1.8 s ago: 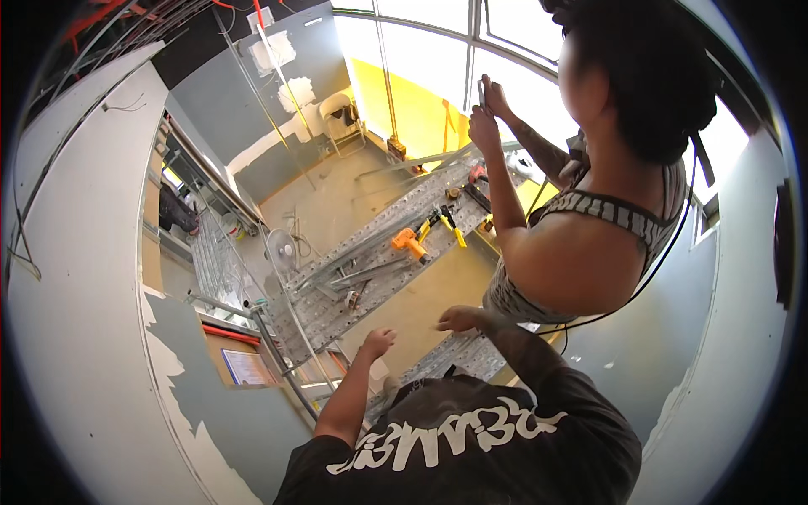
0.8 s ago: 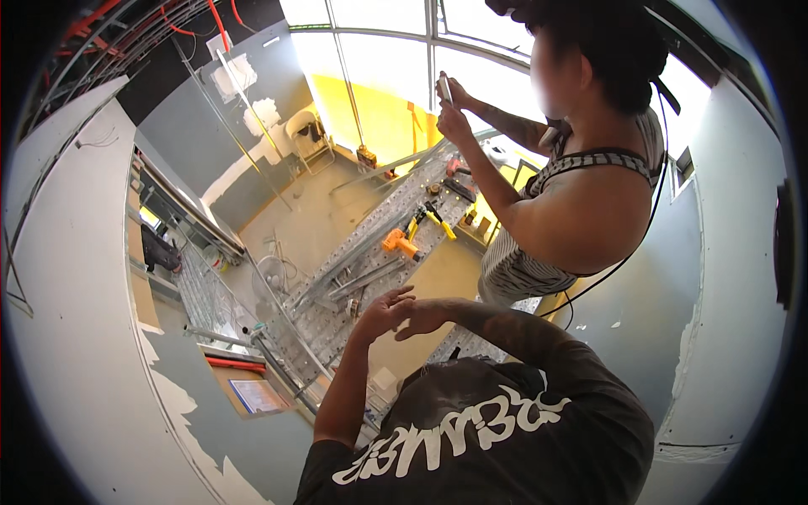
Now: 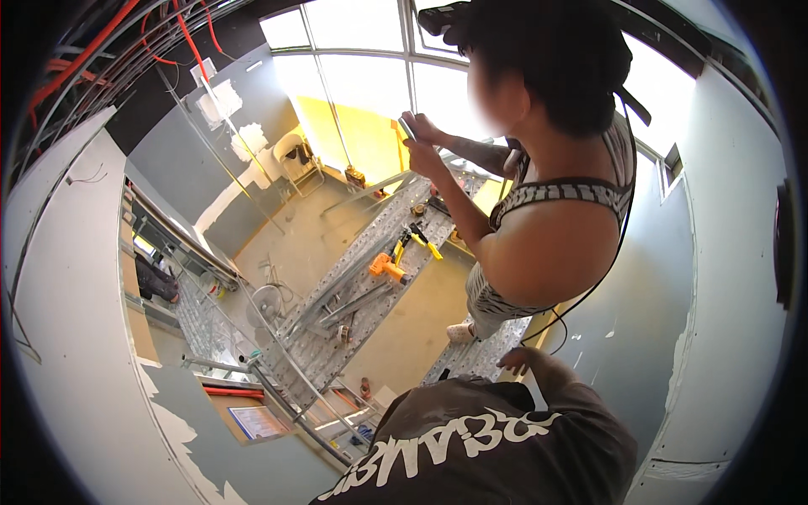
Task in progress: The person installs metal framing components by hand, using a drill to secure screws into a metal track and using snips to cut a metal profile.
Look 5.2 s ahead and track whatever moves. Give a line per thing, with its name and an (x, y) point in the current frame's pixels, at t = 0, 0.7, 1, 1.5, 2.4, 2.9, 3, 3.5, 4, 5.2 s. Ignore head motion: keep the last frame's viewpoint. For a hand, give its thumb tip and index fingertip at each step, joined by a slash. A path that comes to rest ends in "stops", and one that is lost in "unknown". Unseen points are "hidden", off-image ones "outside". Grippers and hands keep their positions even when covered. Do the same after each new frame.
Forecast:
short metal channel piece: (408, 129) (408, 129) (408, 129) (408, 129) (408, 129) (408, 129) (408, 129) (408, 129) (408, 129) (386, 312)
left hand: (383, 432)/(383, 437) (386, 360)/(385, 357) (386, 405)/(386, 407) (366, 428)/(369, 429) (381, 422)/(383, 427) (399, 418)/(400, 421) (398, 422)/(399, 422) (399, 426)/(393, 428) (403, 420)/(401, 423) (379, 296)/(387, 278)
right hand: (493, 365)/(499, 366) (481, 363)/(485, 355) (496, 369)/(506, 371) (474, 363)/(480, 359) (491, 361)/(494, 361) (486, 358)/(490, 358) (488, 357)/(489, 357) (488, 350)/(489, 350) (493, 364)/(497, 364) (523, 397)/(530, 384)

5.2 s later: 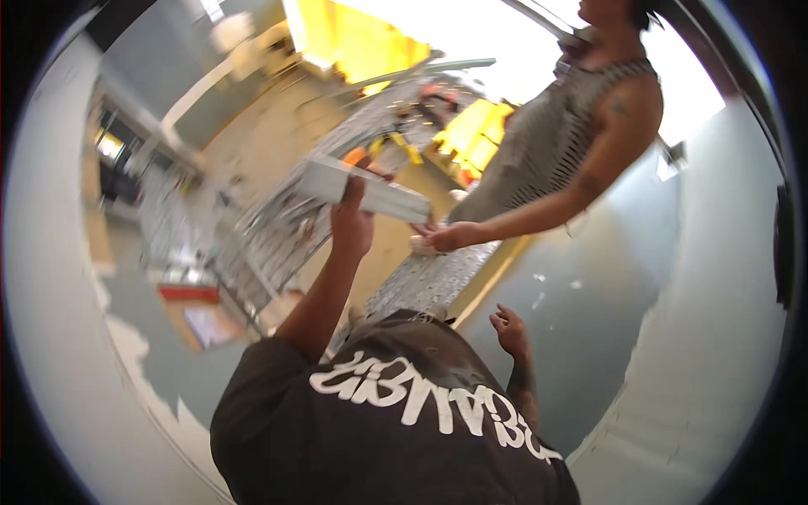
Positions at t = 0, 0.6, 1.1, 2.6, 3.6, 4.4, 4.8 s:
short metal channel piece: (367, 193) (433, 227) (442, 219) (377, 217) (388, 212) (389, 233) (384, 231)
left hand: (352, 182)/(364, 164) (374, 189)/(406, 172) (363, 171)/(411, 158) (352, 178)/(392, 166) (412, 199)/(430, 197) (419, 249)/(435, 236) (415, 241)/(433, 234)
right hand: (487, 321)/(494, 308) (443, 272)/(447, 229) (424, 269)/(450, 231) (383, 249)/(410, 217) (419, 247)/(425, 240) (420, 265)/(418, 262) (417, 273)/(414, 267)

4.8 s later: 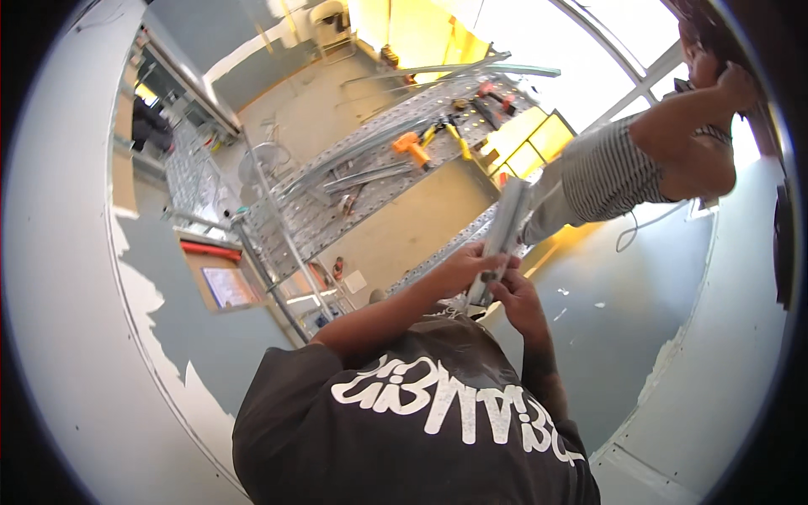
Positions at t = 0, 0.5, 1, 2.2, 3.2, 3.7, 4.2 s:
short metal channel piece: (499, 244) (481, 232) (472, 235) (480, 224) (505, 227) stops
left hand: (501, 253)/(511, 247) (493, 221)/(499, 228) (492, 232)/(488, 242) (503, 244)/(507, 240) (499, 236)/(519, 231) (502, 232)/(516, 229) (501, 227)/(519, 230)
right hand: (492, 282)/(487, 275) (473, 294)/(495, 267) (477, 293)/(494, 263) (482, 279)/(501, 258) (491, 277)/(514, 243) stops

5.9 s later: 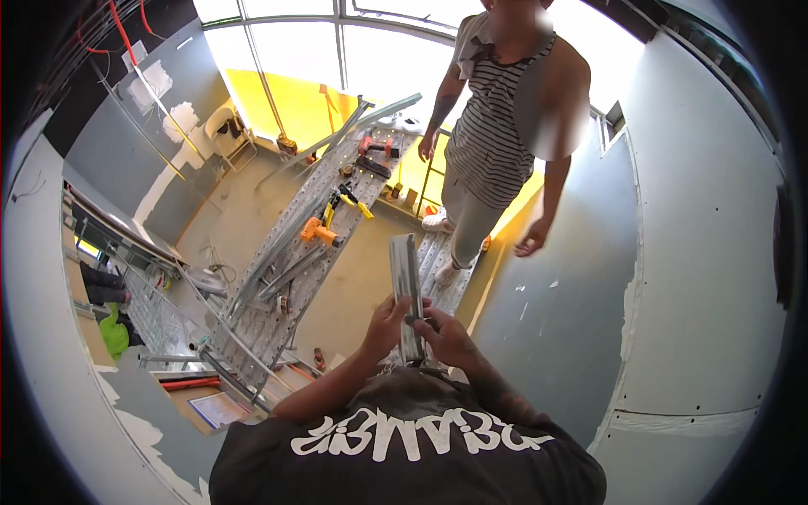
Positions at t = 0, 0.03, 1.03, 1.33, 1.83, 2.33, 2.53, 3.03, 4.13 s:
short metal channel piece: (407, 295) (411, 296) (501, 314) (527, 298) (515, 299) (545, 288) (581, 314) (611, 329) (614, 224)
left hand: (398, 296)/(416, 302) (404, 300)/(418, 306) (521, 324)/(525, 310) (548, 311)/(550, 301) (534, 314)/(535, 303) (522, 330)/(526, 302) (516, 340)/(524, 320) (536, 332)/(541, 322) (613, 192)/(625, 207)
right hand: (416, 326)/(415, 318) (419, 325)/(418, 317) (526, 325)/(523, 314) (543, 310)/(540, 297) (529, 311)/(526, 303) (553, 314)/(556, 305) (569, 338)/(572, 331) (595, 348)/(596, 343) (615, 305)/(612, 301)

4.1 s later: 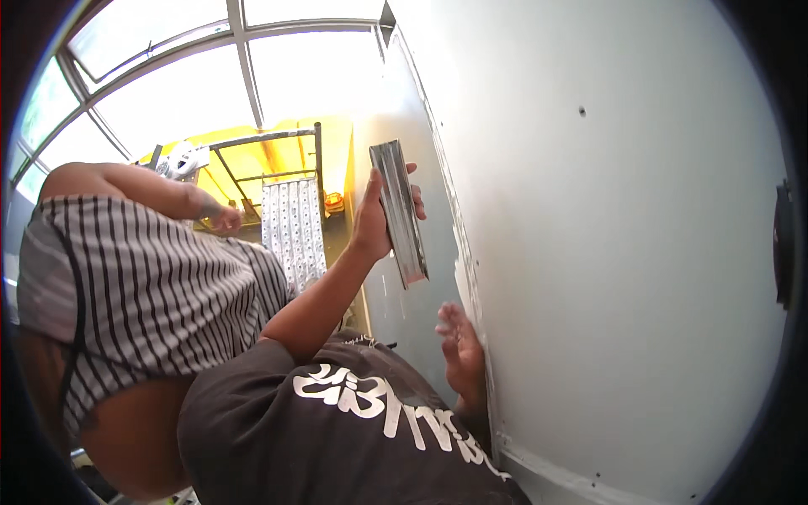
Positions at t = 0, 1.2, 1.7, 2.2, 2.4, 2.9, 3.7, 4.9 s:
short metal channel piece: (399, 213) (245, 125) (174, 203) (173, 137) (187, 126) (217, 64) hidden outside
left hand: (370, 170)/(412, 169) (222, 102)/(245, 102) (146, 187)/(164, 183) (169, 122)/(165, 128) (189, 116)/(179, 119) (220, 64)/(220, 59) outside outside
right hand: (446, 337)/(452, 306) (389, 238)/(394, 232) (339, 180)/(343, 180) (292, 115)/(294, 113) (284, 99)/(284, 96) (297, 99)/(308, 96) (332, 120)/(350, 119) (346, 115)/(362, 113)

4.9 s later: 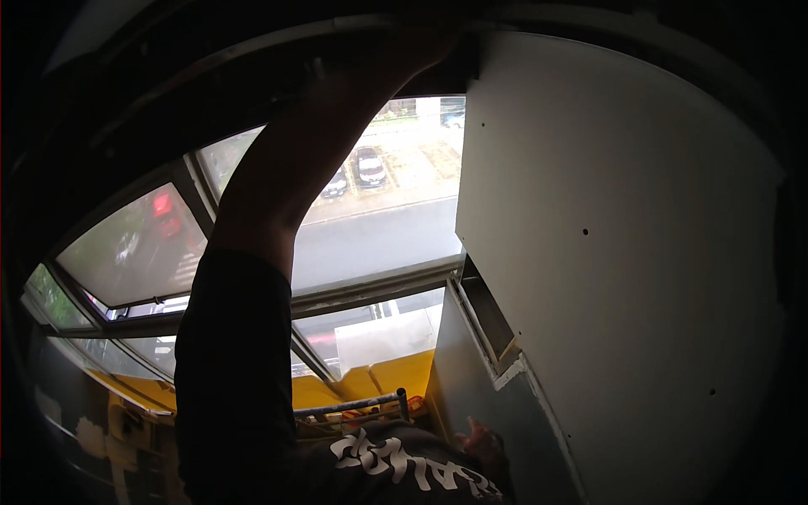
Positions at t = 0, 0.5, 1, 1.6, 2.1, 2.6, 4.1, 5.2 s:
short metal channel piece: (372, 21) hidden hidden hidden hidden hidden (349, 23) (362, 27)
red cordless drill: (240, 483) (240, 483) (240, 483) (240, 483) (240, 483) (251, 492) (496, 205) (452, 155)
left hand: (453, 23)/(452, 13) (408, 361)/(405, 342) outside outside outside outside (451, 39)/(455, 21) (467, 45)/(456, 40)
right hand: (456, 435)/(472, 420) (436, 422)/(437, 399) (364, 439)/(351, 422) outside (260, 480)/(249, 469) (263, 490)/(251, 485) (503, 210)/(502, 185) (466, 149)/(459, 133)

